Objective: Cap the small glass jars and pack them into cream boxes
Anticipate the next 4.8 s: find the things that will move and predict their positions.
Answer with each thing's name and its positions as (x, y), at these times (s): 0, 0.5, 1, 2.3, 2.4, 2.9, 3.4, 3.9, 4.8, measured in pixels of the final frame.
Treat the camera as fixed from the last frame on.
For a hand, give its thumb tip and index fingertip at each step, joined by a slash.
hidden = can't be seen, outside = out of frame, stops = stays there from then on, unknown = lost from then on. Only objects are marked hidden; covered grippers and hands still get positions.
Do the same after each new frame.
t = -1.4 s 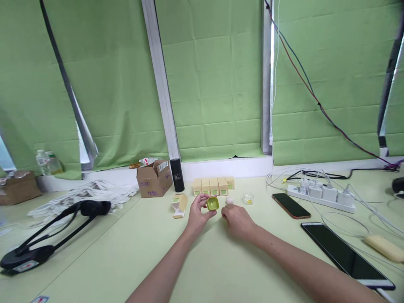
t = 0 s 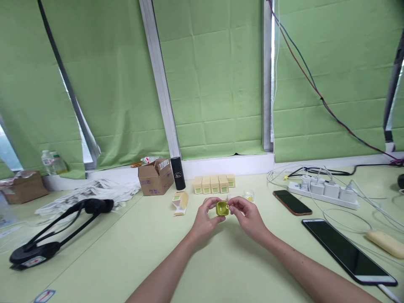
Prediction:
left hand: (225, 218)/(222, 203) (226, 219)/(225, 204) (227, 220)/(227, 205) (224, 218)/(222, 203) (223, 218)/(221, 203) (218, 213)/(220, 201) (219, 208)/(221, 210) stops
right hand: (230, 206)/(228, 207) (231, 209)/(224, 209) (230, 209)/(226, 212) (230, 217)/(222, 201) (229, 218)/(221, 202) (232, 213)/(225, 201) stops

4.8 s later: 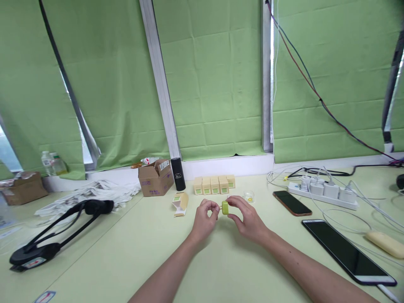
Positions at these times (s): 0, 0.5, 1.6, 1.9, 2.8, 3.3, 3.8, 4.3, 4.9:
left hand: (219, 206)/(219, 213) (217, 205)/(217, 213) (223, 212)/(225, 201) (222, 213)/(224, 200) (221, 212)/(224, 200) (220, 211)/(224, 200) (221, 211)/(224, 200) (219, 205)/(219, 203) (216, 203)/(220, 213)

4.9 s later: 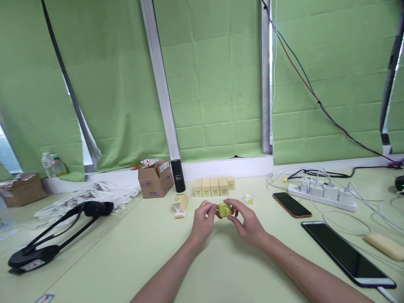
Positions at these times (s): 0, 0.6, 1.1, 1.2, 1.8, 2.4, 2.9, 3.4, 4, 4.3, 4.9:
green plastic cap: (224, 210) (228, 210) (220, 203) (218, 202) (210, 201) (211, 201) (214, 203) (215, 204) (217, 206) stops
left hand: (216, 205)/(220, 215) (222, 219)/(225, 201) (220, 207)/(220, 197) (217, 205)/(217, 194) (208, 203)/(209, 196) (209, 203)/(209, 195) (211, 204)/(213, 196) (213, 205)/(215, 198) (215, 206)/(217, 199) (217, 206)/(218, 200) (221, 208)/(220, 202)
right hand: (232, 216)/(225, 204) (230, 213)/(229, 200) (242, 200)/(239, 198) (244, 203)/(240, 201) (237, 204)/(231, 198) (229, 196)/(228, 198) (233, 201)/(229, 199) (229, 209)/(231, 199) (228, 210)/(231, 201) (228, 206)/(226, 200) (225, 208)/(226, 203)

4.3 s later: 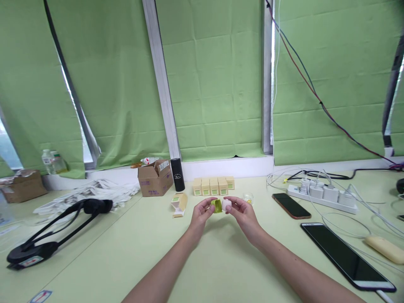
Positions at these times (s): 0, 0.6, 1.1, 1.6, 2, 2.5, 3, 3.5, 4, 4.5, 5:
left hand: (216, 206)/(217, 200) (220, 207)/(219, 202) (222, 209)/(219, 203) (224, 215)/(220, 203) (222, 213)/(221, 198) (221, 213)/(218, 195) (223, 206)/(225, 203) (225, 209)/(228, 205) (225, 207)/(227, 207) (224, 205)/(224, 198) (228, 210)/(223, 198)
right hand: (226, 206)/(225, 200) (224, 208)/(225, 203) (224, 207)/(222, 203) (224, 204)/(223, 202) (224, 205)/(223, 202) (223, 205)/(223, 204) (224, 215)/(217, 204) (226, 213)/(218, 203) stops

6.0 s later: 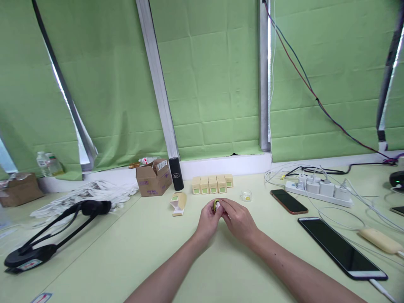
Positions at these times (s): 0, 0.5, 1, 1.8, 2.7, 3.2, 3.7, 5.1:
green plastic cap: (216, 205) (216, 203) (220, 202) (221, 203) (216, 200) (213, 199) (210, 196) (217, 201)
small clear glass jar: (246, 195) (246, 195) (246, 195) (246, 195) (246, 195) (246, 196) (219, 211) (222, 212)
left hand: (224, 205)/(225, 203) (220, 203)/(225, 200) (212, 200)/(211, 192) (216, 209)/(220, 196) (215, 199)/(217, 203) (211, 197)/(214, 202) (207, 195)/(211, 200) (216, 200)/(216, 203)
right hand: (224, 209)/(216, 202) (225, 211)/(218, 197) (226, 207)/(225, 197) (227, 200)/(224, 201) (232, 202)/(232, 205) (251, 202)/(250, 188) (222, 211)/(219, 208) (224, 213)/(223, 206)

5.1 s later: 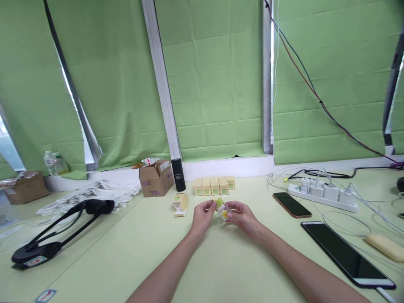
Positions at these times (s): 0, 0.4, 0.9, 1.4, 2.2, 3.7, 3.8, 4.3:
green plastic cap: (219, 203) (221, 203) (221, 203) (221, 203) (226, 202) (223, 206) stops
small clear glass jar: (224, 214) (225, 213) (225, 212) (225, 212) (228, 206) (224, 207) (225, 209) (226, 213)
left hand: (218, 202)/(218, 204) (219, 203)/(219, 204) (220, 204)/(219, 204) (221, 204)/(220, 204) (217, 204)/(216, 200) (226, 214)/(220, 197) (224, 216)/(219, 197) (192, 201)/(192, 191)
right hand: (226, 215)/(225, 208) (227, 214)/(226, 207) (227, 214)/(226, 207) (227, 214)/(226, 207) (231, 206)/(231, 194) (227, 213)/(228, 196) (228, 215)/(227, 196) (229, 219)/(226, 204)

